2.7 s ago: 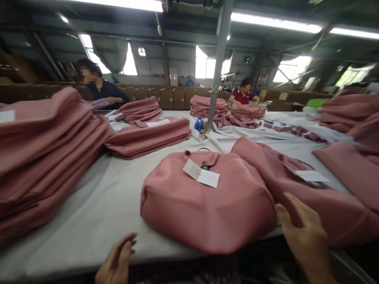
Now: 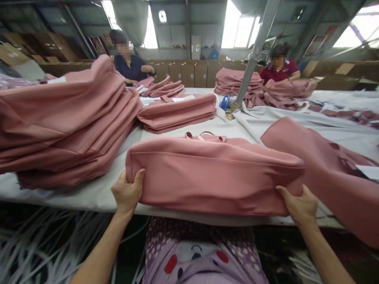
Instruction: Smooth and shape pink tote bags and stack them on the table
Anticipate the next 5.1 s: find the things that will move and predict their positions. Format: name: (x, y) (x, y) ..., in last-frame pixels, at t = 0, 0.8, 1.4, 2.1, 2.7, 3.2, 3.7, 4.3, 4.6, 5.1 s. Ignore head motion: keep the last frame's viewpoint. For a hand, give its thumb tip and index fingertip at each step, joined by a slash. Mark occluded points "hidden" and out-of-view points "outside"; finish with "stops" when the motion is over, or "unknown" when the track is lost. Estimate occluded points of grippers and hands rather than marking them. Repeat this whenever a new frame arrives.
pink tote bag with tags: (213, 174) (208, 171) (209, 172) (214, 167) (210, 161) (209, 163) (209, 163) (209, 164) (211, 162) (208, 164)
left hand: (145, 171)/(140, 177) (198, 181)/(201, 151) (206, 174)/(202, 166) (214, 153)/(207, 154) (213, 158)/(214, 147) (206, 169)/(209, 149) (208, 163)/(205, 150) (214, 204)/(219, 185) (213, 201)/(219, 184) (212, 205)/(219, 187)
right hand: (272, 184)/(282, 185) (263, 182)/(269, 181) (262, 184)/(270, 188) (224, 211)/(215, 200) (215, 196)/(210, 180) (215, 195)/(210, 179) (215, 194)/(211, 176) (226, 172)/(223, 162) (228, 161)/(233, 153) (241, 170)/(242, 171)

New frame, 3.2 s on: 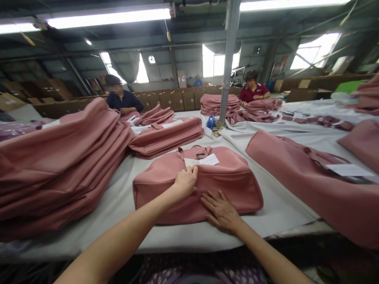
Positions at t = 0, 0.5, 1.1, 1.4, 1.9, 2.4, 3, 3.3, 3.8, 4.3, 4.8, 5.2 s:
pink tote bag with tags: (197, 183) (197, 183) (198, 184) (200, 181) (198, 184) (208, 185) (203, 185) (207, 185) (205, 187) (207, 191) (201, 191) (187, 189)
left hand: (196, 190)/(196, 169) (196, 184)/(193, 171) (207, 226)/(210, 204) (206, 223)/(210, 203) (205, 228)/(210, 206) (205, 226)/(212, 207) (205, 225)/(211, 211) (205, 225)/(210, 210) (201, 216)/(204, 212) (176, 195)/(171, 172) (164, 179)/(162, 182) (150, 199)/(150, 204)
right hand: (207, 216)/(201, 199) (208, 215)/(202, 196) (213, 190)/(209, 180) (214, 179)/(218, 170) (227, 185)/(229, 186) (240, 198)/(237, 192) (196, 181)/(196, 168) (200, 183)/(197, 175) (197, 195)/(197, 197) (201, 192)/(199, 188) (261, 188)/(246, 183) (246, 188)/(233, 181)

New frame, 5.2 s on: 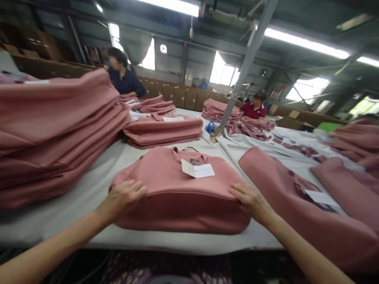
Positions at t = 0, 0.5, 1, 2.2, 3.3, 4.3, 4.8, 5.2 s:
pink tote bag with tags: (182, 189) (182, 189) (178, 194) (177, 193) (182, 186) (190, 181) (184, 184) (174, 190)
right hand: (238, 200)/(227, 191) (244, 208)/(235, 185) (249, 225)/(237, 218) (203, 246)/(203, 222) (249, 182)/(243, 182) (246, 178)/(245, 179) (246, 212)/(244, 212) (225, 199)/(214, 183)

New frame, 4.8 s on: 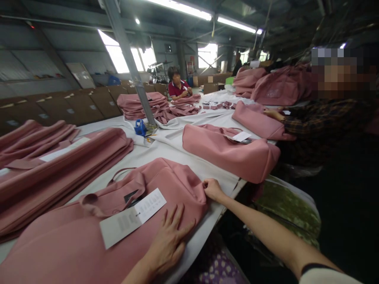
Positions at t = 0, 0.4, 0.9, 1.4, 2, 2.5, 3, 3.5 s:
pink tote bag with tags: (118, 229) (100, 257) (149, 214) (143, 219) (141, 225) (142, 219) (134, 234) (118, 228)
left hand: (176, 243)/(195, 221) (180, 240)/(194, 219) (181, 233)/(179, 228) outside/(93, 270) outside outside outside/(88, 278) (146, 249)/(145, 226)
right hand: (203, 190)/(202, 191) (163, 213)/(138, 210) (177, 207)/(168, 205) (176, 208)/(167, 198) (175, 210)/(169, 201) (178, 207)/(172, 201) (170, 217)/(164, 204) (168, 218)/(161, 203)

